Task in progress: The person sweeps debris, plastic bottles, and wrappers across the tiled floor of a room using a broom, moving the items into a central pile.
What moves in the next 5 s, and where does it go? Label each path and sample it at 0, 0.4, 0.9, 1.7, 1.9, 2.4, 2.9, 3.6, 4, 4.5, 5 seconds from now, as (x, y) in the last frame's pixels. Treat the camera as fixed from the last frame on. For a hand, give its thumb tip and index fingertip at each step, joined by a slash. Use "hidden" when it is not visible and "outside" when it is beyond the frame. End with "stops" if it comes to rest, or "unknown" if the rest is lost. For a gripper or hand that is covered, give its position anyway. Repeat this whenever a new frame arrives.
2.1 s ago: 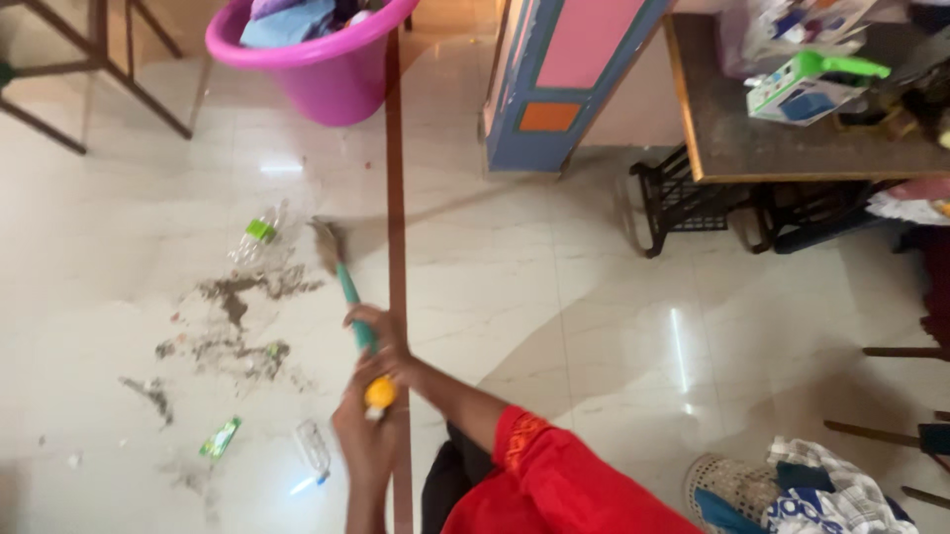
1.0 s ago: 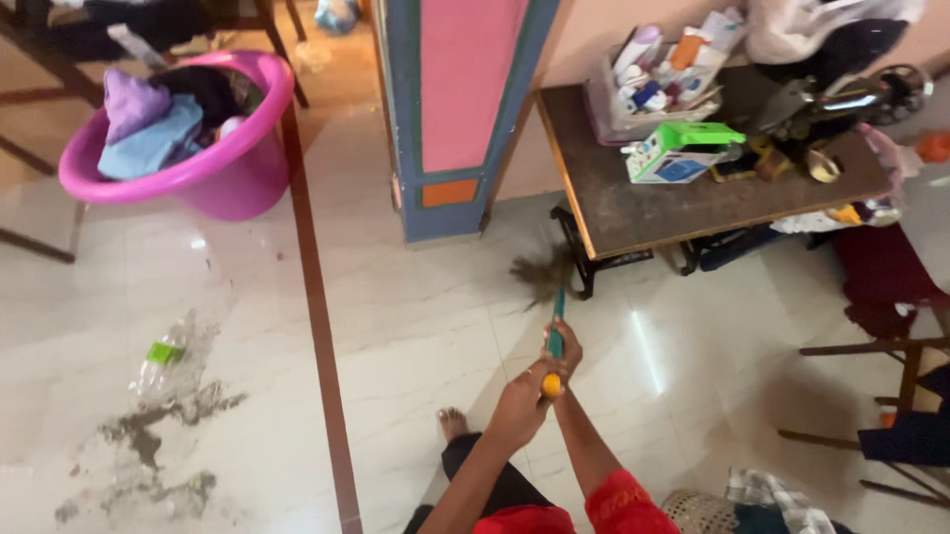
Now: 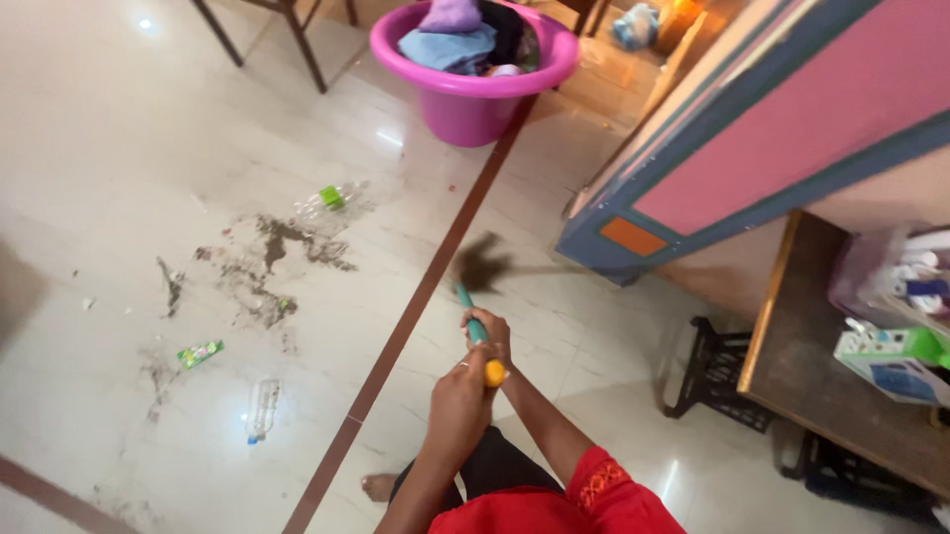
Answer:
grass broom with teal handle: (469, 309) (524, 308) (519, 310) (559, 184) (526, 187) (588, 130) (544, 218) (497, 228) (438, 245) (374, 127) (524, 139)
clear bottle with green label: (328, 200) (328, 200) (328, 200) (328, 200) (328, 200) (328, 200) (328, 200) (328, 200) (328, 200) (266, 79) (182, 172)
left hand: (502, 376)/(493, 353) (619, 459)/(645, 438) (568, 397)/(550, 397) (560, 233)/(544, 235) (550, 242)/(532, 242) (619, 202)/(610, 201) (519, 235)/(500, 239) (449, 300)/(415, 297) (428, 304)/(405, 309) (444, 197)/(427, 199) (531, 161)/(521, 160)
right hand: (470, 327)/(466, 325) (533, 340)/(541, 337) (515, 347)/(512, 333) (540, 218)/(545, 219) (517, 228)/(517, 225) (567, 182)/(568, 175) (499, 251)/(509, 249) (467, 267)/(469, 252) (407, 291)/(430, 280) (390, 180)/(383, 165) (512, 178)/(517, 170)

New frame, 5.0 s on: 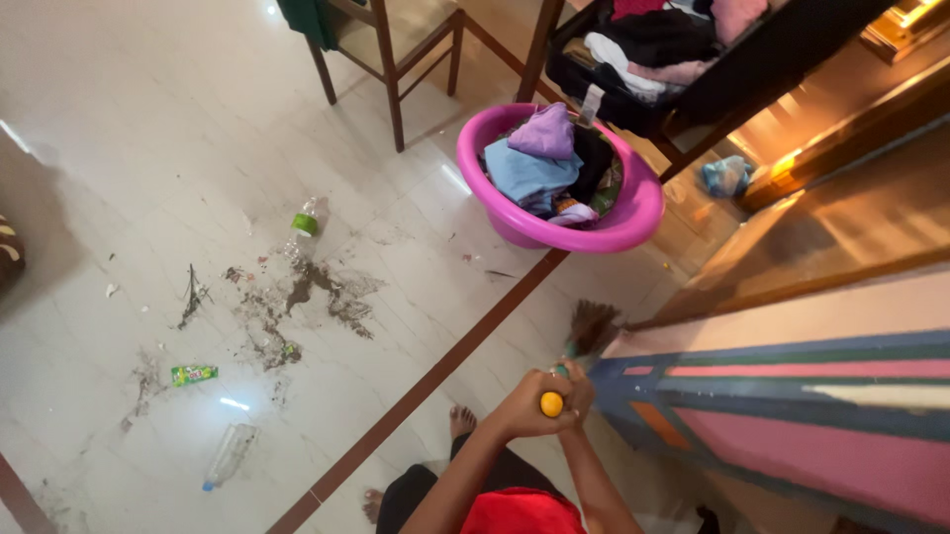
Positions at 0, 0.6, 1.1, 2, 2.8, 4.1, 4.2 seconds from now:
grass broom with teal handle: (572, 353) (401, 283) (434, 346) (274, 505) (298, 316) (247, 433) (221, 476)
brown dirt and debris: (297, 300) (297, 300) (297, 300) (178, 460) (240, 296) (211, 353) (192, 380)
left hand: (572, 417)/(560, 409) (478, 399)/(479, 382) (479, 432)/(473, 426) outside (369, 368)/(345, 349) (349, 480)/(346, 489) outside
right hand: (547, 368)/(555, 357) (417, 315)/(414, 309) (440, 371)/(441, 361) (337, 482)/(312, 468) (340, 345)/(322, 331) (310, 458)/(295, 455) (297, 505)/(280, 502)

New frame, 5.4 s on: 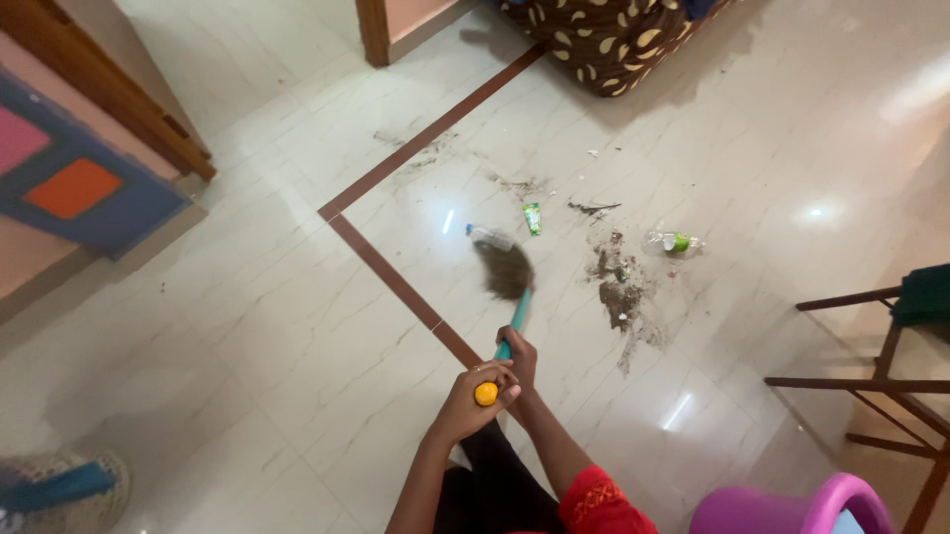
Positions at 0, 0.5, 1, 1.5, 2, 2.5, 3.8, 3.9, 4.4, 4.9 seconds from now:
grass broom with teal handle: (520, 316) (420, 256) (456, 237) (459, 169) (208, 197) (359, 146) (343, 53) (373, 56) outside (223, 48)
clear bottle with blue cap: (490, 237) (530, 171) (530, 171) (533, 126) (542, 159) (542, 159) (542, 159) (542, 159) (496, 74) (492, 74)
left hand: (521, 389)/(505, 392) (355, 373)/(333, 390) (447, 301)/(435, 302) (400, 265)/(381, 269) (142, 276)/(128, 279) (304, 198)/(289, 197) (340, 78)/(330, 75) (363, 85)/(353, 81) (246, 24)/(257, 17) (131, 92)/(122, 86)
right hand: (501, 346)/(502, 344) (378, 316)/(375, 307) (434, 274)/(430, 272) (424, 227)/(421, 214) (198, 264)/(187, 253) (360, 192)/(355, 189) (354, 103)/(353, 99) (383, 103)/(380, 101) (354, 37)/(344, 21) (183, 88)/(202, 95)

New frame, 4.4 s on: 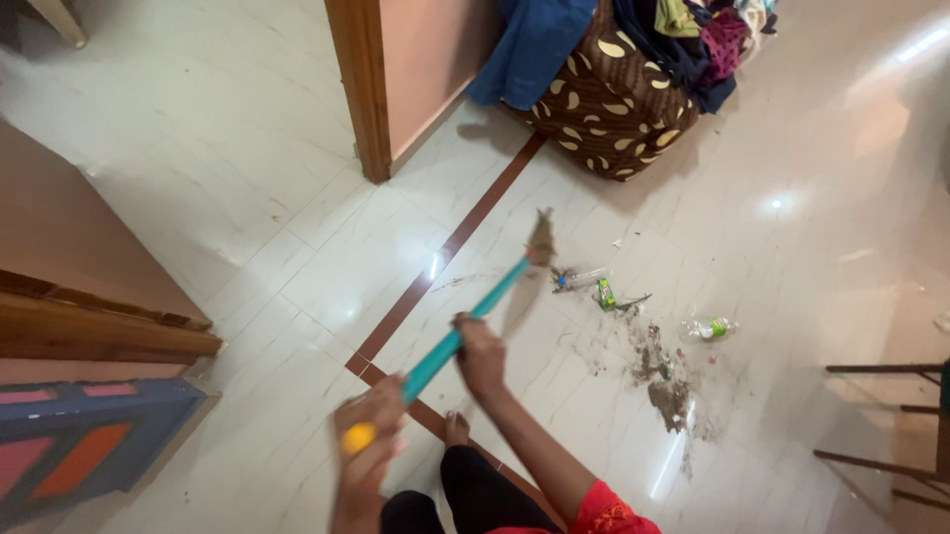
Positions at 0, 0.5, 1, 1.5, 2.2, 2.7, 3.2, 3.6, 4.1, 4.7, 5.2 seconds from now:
grass broom with teal handle: (487, 306) (310, 375) (504, 332) (636, 321) (662, 346) (506, 395) (503, 402) (545, 357) (563, 339) (451, 263) (296, 242)
clear bottle with blue cap: (583, 279) (579, 279) (579, 279) (728, 267) (769, 261) stops
green wrapper: (606, 294) (606, 294) (606, 294) (698, 303) (761, 328) (664, 324) stops
brown dirt and debris: (663, 386) (663, 386) (663, 386) (703, 355) (765, 381) (662, 375) stops
left hand: (395, 443)/(398, 417) (240, 529)/(229, 526) (455, 417)/(441, 418) (587, 417)/(569, 415) (555, 409)/(550, 409) (544, 499)/(526, 474) (489, 465)/(479, 457) (500, 497)/(477, 497) (595, 410)/(571, 408) (437, 359)/(398, 358) (374, 222)/(340, 237)
right hand: (466, 332)/(455, 322) (264, 426)/(285, 422) (464, 358)/(471, 360) (589, 340)/(599, 336) (593, 346)/(598, 346) (423, 432)/(429, 391) (461, 418)/(477, 405) (468, 401)/(483, 388) (528, 364)/(531, 353) (406, 320)/(410, 308) (307, 257)/(307, 252)

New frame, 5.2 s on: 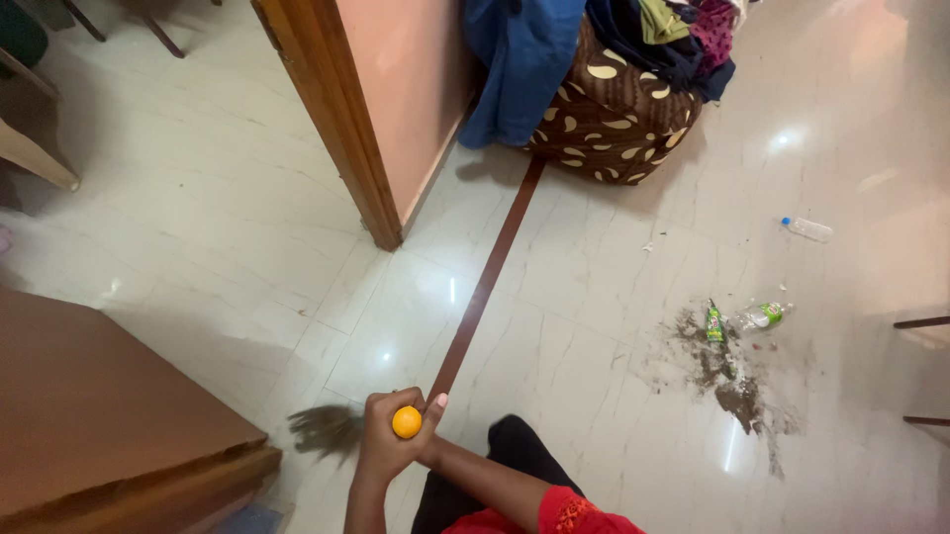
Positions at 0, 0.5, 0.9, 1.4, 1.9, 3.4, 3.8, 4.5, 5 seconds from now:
grass broom with teal handle: (364, 429) (409, 290) (455, 187) (479, 113) (511, 84) (532, 102) (566, 66) (565, 114) (605, 60)
left hand: (443, 398)/(412, 422) (489, 281)/(469, 290) (536, 157)/(523, 164) (545, 100)/(534, 104) (558, 98)/(551, 99) (532, 138)/(526, 131) (513, 105)/(509, 92) (553, 144)/(543, 137) (554, 85)/(530, 72)
right hand: (373, 429)/(370, 420) (430, 303)/(431, 308) (476, 195)/(476, 197) (501, 136)/(500, 131) (523, 122)/(527, 111) (527, 152)/(528, 142) (536, 111)/(536, 108) (544, 155)/(542, 151) (563, 104)/(565, 99)

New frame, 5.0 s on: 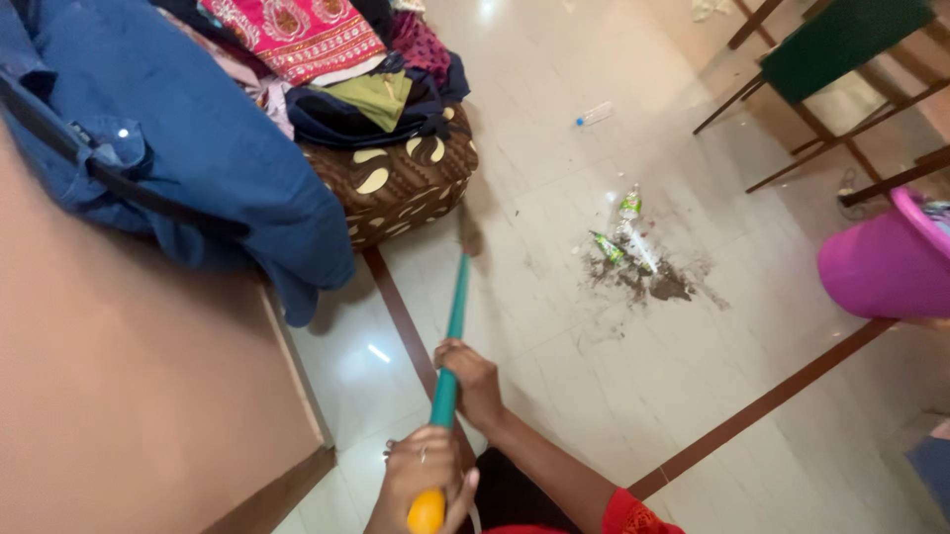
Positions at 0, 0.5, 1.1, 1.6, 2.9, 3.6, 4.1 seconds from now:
grass broom with teal handle: (456, 319) (363, 405) (497, 312) (402, 424) (635, 309) (540, 216) (544, 106)
left hand: (473, 466)/(442, 493) (422, 468)/(401, 489) (489, 427)/(468, 446) (487, 433)/(457, 453) (671, 381)/(650, 376) (567, 255)/(547, 252) (545, 200)/(526, 181)
right hand: (442, 367)/(442, 366) (362, 445)/(364, 438) (479, 365)/(473, 353) (412, 460)/(421, 444) (603, 338)/(605, 336) (513, 254)/(522, 249) (515, 162)/(522, 156)

